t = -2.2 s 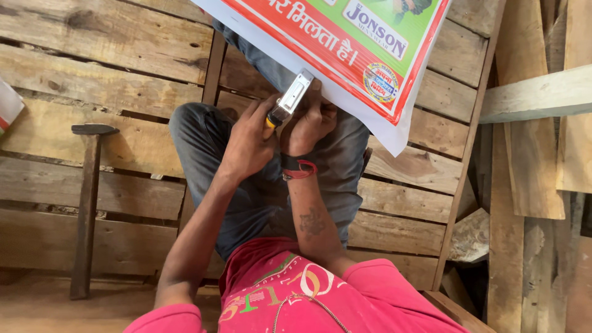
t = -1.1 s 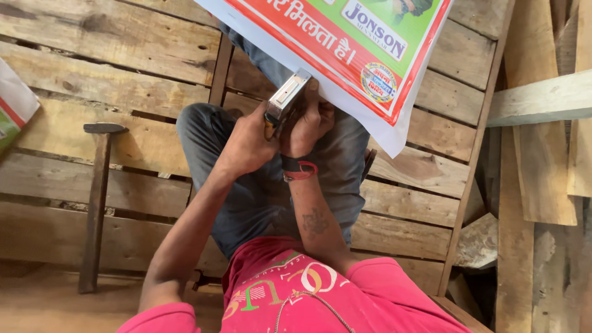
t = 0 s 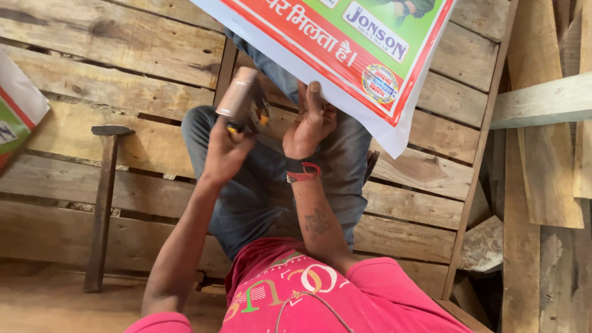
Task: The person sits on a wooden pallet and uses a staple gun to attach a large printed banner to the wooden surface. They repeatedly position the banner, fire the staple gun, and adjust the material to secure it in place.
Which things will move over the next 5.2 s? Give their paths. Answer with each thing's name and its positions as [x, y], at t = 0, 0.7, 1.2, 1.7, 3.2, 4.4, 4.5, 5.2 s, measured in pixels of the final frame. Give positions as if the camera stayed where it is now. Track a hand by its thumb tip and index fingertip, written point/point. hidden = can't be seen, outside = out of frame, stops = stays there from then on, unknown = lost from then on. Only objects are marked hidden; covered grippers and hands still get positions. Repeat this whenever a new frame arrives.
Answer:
metal staple gun: [240, 100] [288, 100] [292, 100] [293, 100] [156, 167] stops
wooden frame covered with printed banner: [349, 43] [349, 44] [356, 47] [356, 46] [331, 36] [222, 11] [223, 14] [241, 21]
left hand: [256, 134]/[250, 107] [274, 128]/[277, 94] [288, 118]/[280, 96] [299, 107]/[281, 97] [261, 127]/[253, 110] [229, 150]/[212, 111] [227, 147]/[209, 110] [236, 132]/[205, 106]
right hand: [314, 86]/[323, 77] [317, 87]/[319, 85] [321, 85]/[318, 84] [321, 86]/[318, 85] [383, 127]/[387, 133] [241, 142]/[243, 138] [238, 144]/[247, 139] [237, 120]/[298, 77]

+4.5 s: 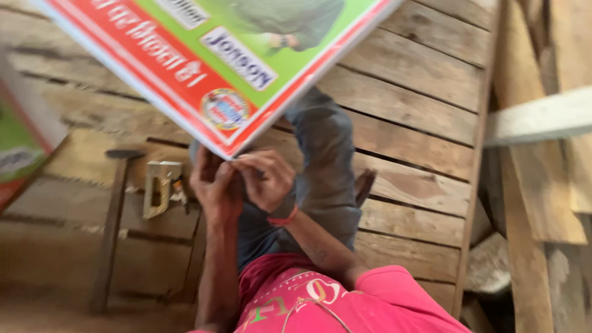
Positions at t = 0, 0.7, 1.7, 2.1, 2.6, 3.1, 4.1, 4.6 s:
wooden frame covered with printed banner: [227, 48] [243, 54] [209, 58] [230, 54] [311, 41] [326, 33] [305, 23] [301, 25]
left hand: [228, 165]/[213, 132] [237, 151]/[208, 129] [175, 189]/[138, 175] [150, 196]/[117, 173] [169, 156]/[147, 138] [143, 128]/[130, 114] [165, 122]/[147, 124] [168, 127]/[153, 125]
right hand: [239, 162]/[247, 157] [238, 140]/[294, 101] [360, 49]/[332, 43] [360, 72]/[339, 56] [384, 86]/[364, 76] [374, 89]/[358, 79] [203, 126]/[210, 120] [184, 124]/[186, 115]

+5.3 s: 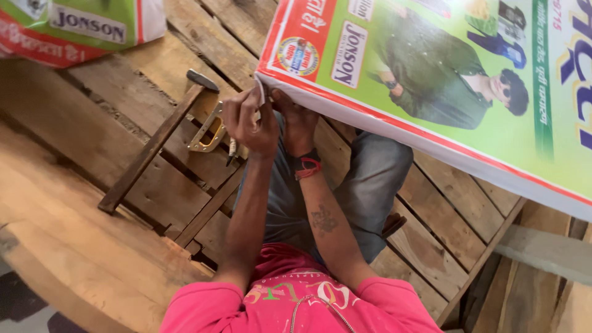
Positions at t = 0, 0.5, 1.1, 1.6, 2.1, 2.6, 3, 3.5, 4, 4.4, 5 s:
metal staple gun: [211, 131] [211, 131] [211, 131] [211, 131] [218, 126] [217, 99] [225, 111] [245, 112] [251, 109] [256, 112] [249, 114]
wooden frame covered with printed banner: [444, 74] [411, 106] [377, 91] [433, 107] [434, 74] [445, 62] [446, 62] [442, 67] [439, 70] [435, 72] [434, 67]
left hand: [261, 90]/[258, 87] [262, 105]/[255, 87] [247, 111]/[232, 86] [236, 141]/[207, 118] [240, 142]/[215, 119] [238, 127]/[231, 114] [245, 145]/[238, 115] [244, 143]/[240, 106] [248, 127]/[241, 97] [258, 125]/[248, 106] [259, 122]/[249, 114]
right hand: [277, 93]/[284, 81] [262, 98]/[276, 77] [253, 99]/[262, 83] [280, 101]/[267, 86] [275, 87]/[289, 98] [279, 83]/[294, 97] [278, 83]/[288, 88] [274, 89]/[280, 80] [273, 87]/[279, 80] [277, 89]/[282, 79] [276, 89]/[284, 79]

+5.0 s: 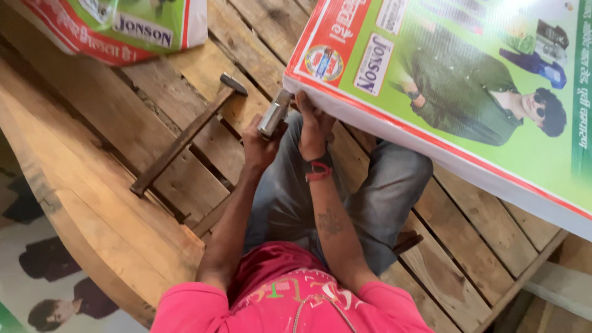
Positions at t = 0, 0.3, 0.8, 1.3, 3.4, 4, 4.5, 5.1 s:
metal staple gun: [274, 116] [225, 109] [243, 141] stops
wooden frame covered with printed banner: [462, 81] [483, 99] [431, 98] [424, 106] [390, 78] [449, 71] [462, 69] [463, 66]
left hand: [283, 125]/[274, 117] [246, 122]/[239, 129] [287, 135]/[273, 115] [287, 91]/[283, 93] [275, 38]/[273, 44] [216, 36]/[217, 45] [229, 28]/[220, 32] [225, 37]/[226, 44]
right hand: [302, 95]/[311, 86] [372, 128]/[367, 118] [348, 113]/[342, 108] [317, 117]/[315, 112] unknown

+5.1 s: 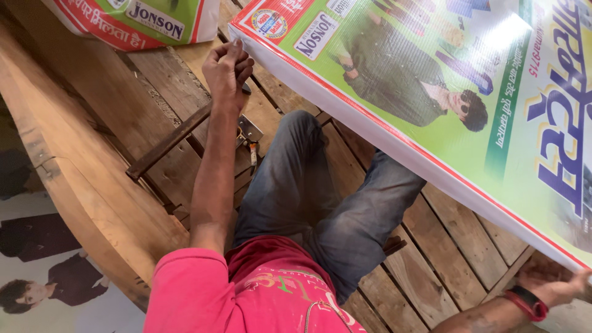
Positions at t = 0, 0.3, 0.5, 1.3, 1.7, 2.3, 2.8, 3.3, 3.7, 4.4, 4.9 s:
wooden frame covered with printed banner: [449, 88] [450, 89] [451, 91] [449, 93] [451, 93] [448, 100] [452, 100] [440, 95] [473, 85] [493, 74] [468, 73]
left hand: [236, 38]/[235, 46] [237, 37]/[235, 46] [236, 40]/[235, 47] [243, 43]/[231, 39] [256, 60]/[234, 42] [287, 81]/[288, 67] [282, 76]/[287, 69] [266, 76]/[263, 72] [260, 55]/[256, 56] [265, 49]/[257, 53] [268, 54]/[260, 53]
right hand: outside/[566, 252] [580, 260]/[555, 252] [575, 262]/[554, 255] [559, 252]/[541, 250] [556, 255]/[542, 246] [484, 216]/[492, 220] [324, 119]/[332, 106] [299, 84]/[296, 80] [292, 82]/[295, 80] [274, 78]/[279, 64] [281, 102]/[284, 94]

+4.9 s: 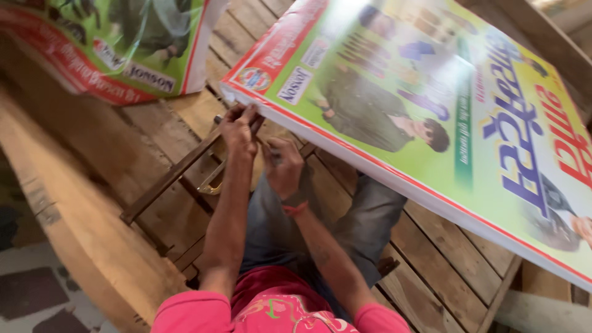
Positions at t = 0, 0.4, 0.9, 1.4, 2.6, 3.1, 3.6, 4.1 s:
metal staple gun: [214, 179] [214, 179] [214, 179] [214, 179] [225, 181] [235, 147] [261, 145] [261, 144]
wooden frame covered with printed banner: [426, 106] [419, 112] [415, 112] [412, 116] [402, 129] stops
left hand: [252, 102]/[245, 101] [262, 117]/[250, 110] [264, 118]/[256, 115] [263, 120]/[256, 117] [250, 191]/[222, 176] [243, 175]/[236, 157] [252, 173]/[257, 139] [266, 160]/[258, 148]
right hand: [266, 142]/[268, 135] [275, 122]/[273, 117] [276, 124]/[284, 116] [278, 123]/[283, 116] [274, 132]/[274, 128] [277, 131]/[270, 129] stops

